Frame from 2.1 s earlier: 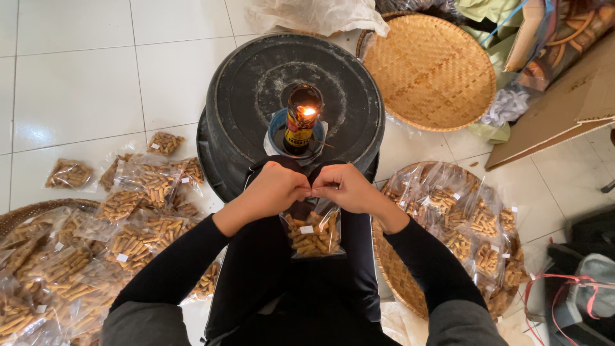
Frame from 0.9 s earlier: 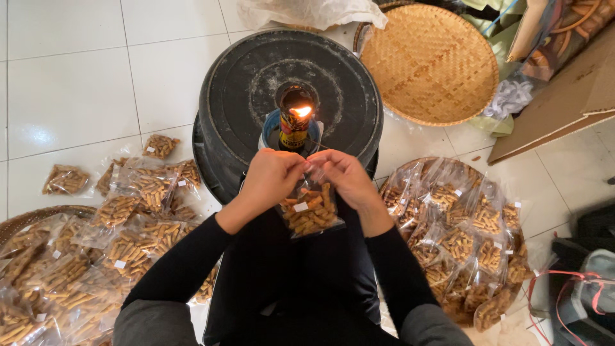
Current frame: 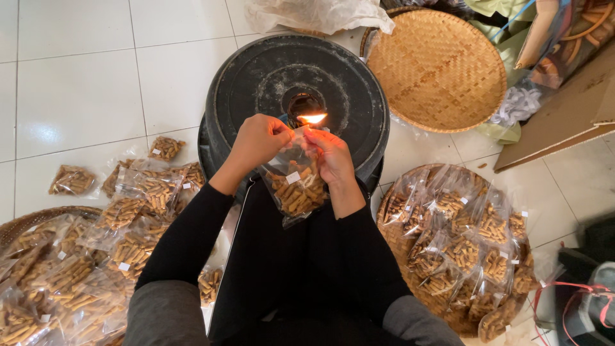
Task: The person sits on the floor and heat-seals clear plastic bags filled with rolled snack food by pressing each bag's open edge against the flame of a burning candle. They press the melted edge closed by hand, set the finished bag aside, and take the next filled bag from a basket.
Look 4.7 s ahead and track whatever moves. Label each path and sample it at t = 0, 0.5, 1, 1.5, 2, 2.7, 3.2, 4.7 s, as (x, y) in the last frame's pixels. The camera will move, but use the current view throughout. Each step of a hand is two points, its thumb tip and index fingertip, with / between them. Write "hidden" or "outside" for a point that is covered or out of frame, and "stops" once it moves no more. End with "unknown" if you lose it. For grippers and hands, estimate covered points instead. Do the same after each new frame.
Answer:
clear plastic bag of rolled snacks: (297, 181) (296, 179) (297, 178) (300, 175) (301, 173) (306, 168) (307, 166) (320, 163)
left hand: (288, 133)/(289, 137) (288, 132)/(289, 136) (288, 132)/(290, 134) (285, 131)/(288, 134) (285, 129)/(287, 133) (283, 127)/(285, 127) (284, 129)/(275, 112) (290, 127)/(272, 118)
right hand: (312, 132)/(308, 131) (310, 130)/(306, 130) (313, 131)/(309, 130) (318, 129)/(315, 128) (321, 129)/(318, 126) (327, 126)/(324, 123) (331, 126)/(328, 124) (348, 123)/(346, 121)

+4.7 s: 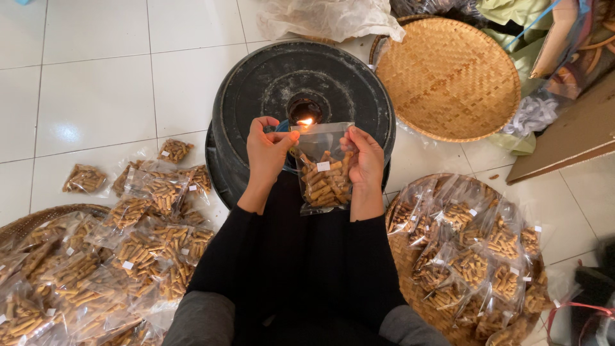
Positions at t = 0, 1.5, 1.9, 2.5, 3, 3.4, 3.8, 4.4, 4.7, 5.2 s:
clear plastic bag of rolled snacks: (324, 169) (335, 170) (332, 168) (326, 166) (321, 166) (317, 168) (313, 170) (310, 173) (309, 175) (317, 195)
left hand: (294, 133)/(277, 123) (306, 133)/(284, 127) (301, 133)/(281, 128) (293, 135)/(272, 130) (284, 138)/(264, 135) (279, 142)/(258, 140) (273, 149)/(253, 147) (268, 155)/(248, 155) (265, 159)/(245, 158) (292, 179)/(290, 163)
right hand: (354, 130)/(352, 128) (365, 131)/(363, 130) (362, 130)/(360, 128) (355, 125)/(352, 124) (345, 123)/(344, 123) (339, 123)/(338, 122) (333, 123)/(331, 123) (327, 125)/(327, 122) (324, 127)/(328, 126) (348, 161)/(355, 157)

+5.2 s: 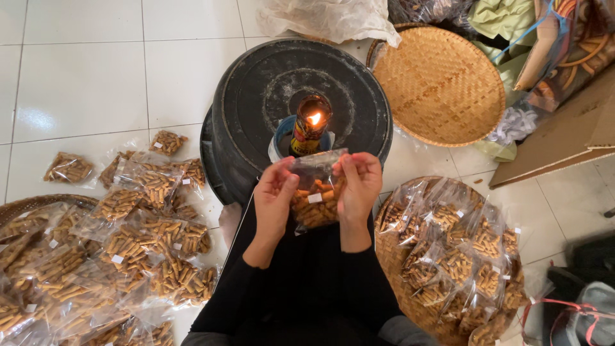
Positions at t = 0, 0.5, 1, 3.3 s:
clear plastic bag of rolled snacks: (316, 192) (327, 217) (327, 215) hidden
left hand: (293, 176)/(290, 160) (316, 196)/(323, 190) (314, 198)/(323, 193) unknown
right hand: (347, 160)/(354, 157) (340, 224)/(353, 190) (313, 232)/(312, 190) (394, 194)/(397, 194)

